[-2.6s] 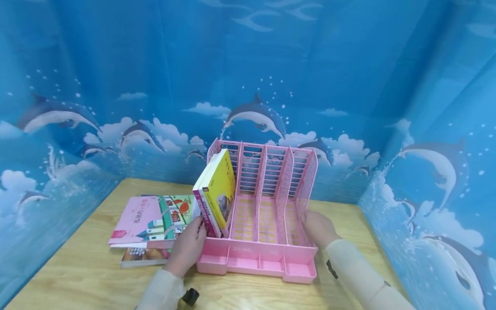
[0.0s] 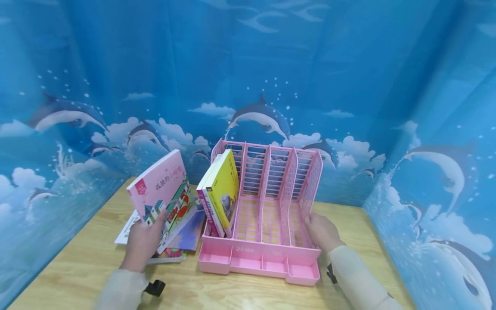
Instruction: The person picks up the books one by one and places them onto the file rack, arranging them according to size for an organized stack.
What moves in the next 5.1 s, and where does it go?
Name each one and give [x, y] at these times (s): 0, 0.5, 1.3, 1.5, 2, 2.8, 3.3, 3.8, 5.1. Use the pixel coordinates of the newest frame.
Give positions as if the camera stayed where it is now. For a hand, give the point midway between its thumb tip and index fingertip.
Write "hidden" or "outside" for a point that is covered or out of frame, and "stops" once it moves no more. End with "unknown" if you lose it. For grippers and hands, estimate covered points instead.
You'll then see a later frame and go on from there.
pink picture book: [165, 199] [151, 198] [139, 196] [145, 197] [241, 170] [254, 191] [242, 181] [242, 188] [241, 193]
purple and white book: [180, 232] [180, 232] [180, 232] [180, 232] [180, 232] [180, 232] [180, 232] [180, 232] [169, 218]
left hand: [162, 212] [152, 211] [145, 206] [159, 199] [239, 184] [255, 201] [243, 197] [239, 195] [143, 225]

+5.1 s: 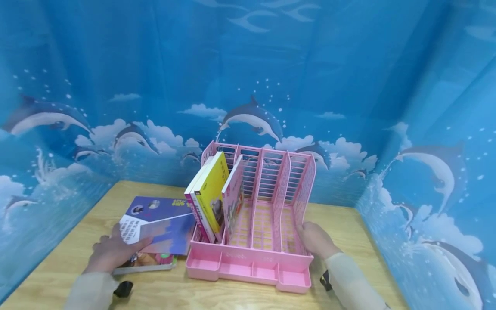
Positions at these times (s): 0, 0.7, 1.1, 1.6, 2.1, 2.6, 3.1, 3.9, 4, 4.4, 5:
purple and white book: [157, 225] [150, 214] [156, 225] [149, 214] [160, 217] [162, 218] [161, 218] [157, 222] [155, 223] [121, 217] [220, 180]
left hand: [131, 232] [109, 192] [133, 194] [138, 205] [148, 211] [149, 213] [148, 214] [153, 240] [155, 249] [143, 242] [225, 214]

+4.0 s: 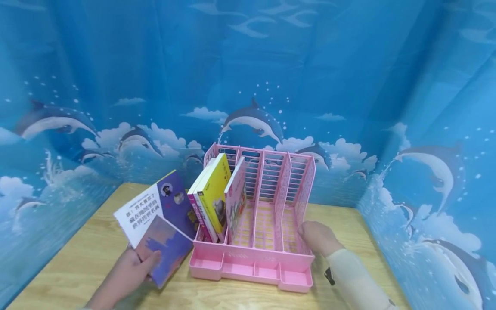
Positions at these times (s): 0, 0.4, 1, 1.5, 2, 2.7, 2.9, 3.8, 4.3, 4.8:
purple and white book: [159, 223] [126, 217] [222, 181] [250, 184] [245, 189] [250, 195] [252, 198] [243, 201] stops
left hand: [159, 249] [148, 241] [227, 213] [250, 211] [241, 210] [248, 212] [253, 215] [236, 211] [201, 222] [133, 248]

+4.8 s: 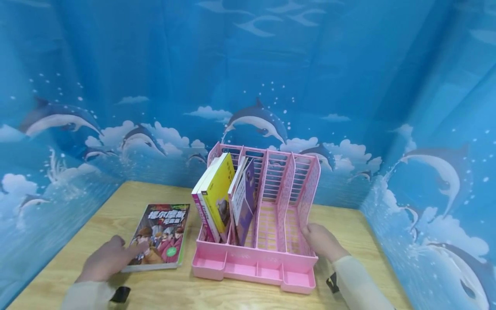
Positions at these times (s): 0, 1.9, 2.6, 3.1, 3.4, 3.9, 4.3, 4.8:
dark detective comic book: [159, 235] hidden [153, 205] [158, 212] [151, 212] [160, 212] stops

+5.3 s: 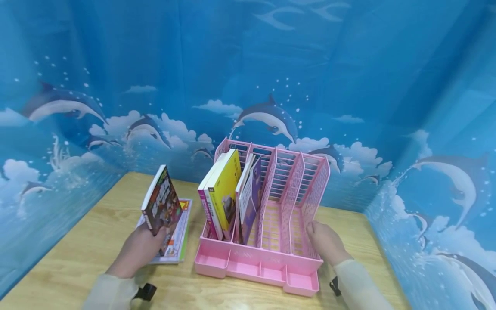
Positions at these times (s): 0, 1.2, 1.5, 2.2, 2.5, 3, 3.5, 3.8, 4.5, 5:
dark detective comic book: [163, 206] [228, 237] [250, 248] [290, 192] [289, 201] [289, 210] [274, 190] [277, 193] [274, 199] [274, 199]

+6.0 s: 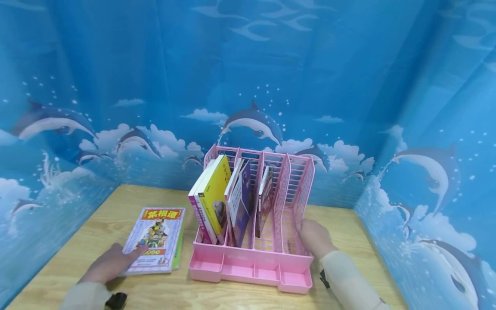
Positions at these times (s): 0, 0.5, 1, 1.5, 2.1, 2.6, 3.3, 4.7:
lavender chess book: [154, 239] [150, 241] [130, 213] [134, 214] [141, 217] [146, 218] [200, 234] [282, 195]
left hand: [131, 250] [131, 250] [110, 224] [136, 233] [140, 234] [144, 238] [214, 215] [278, 200]

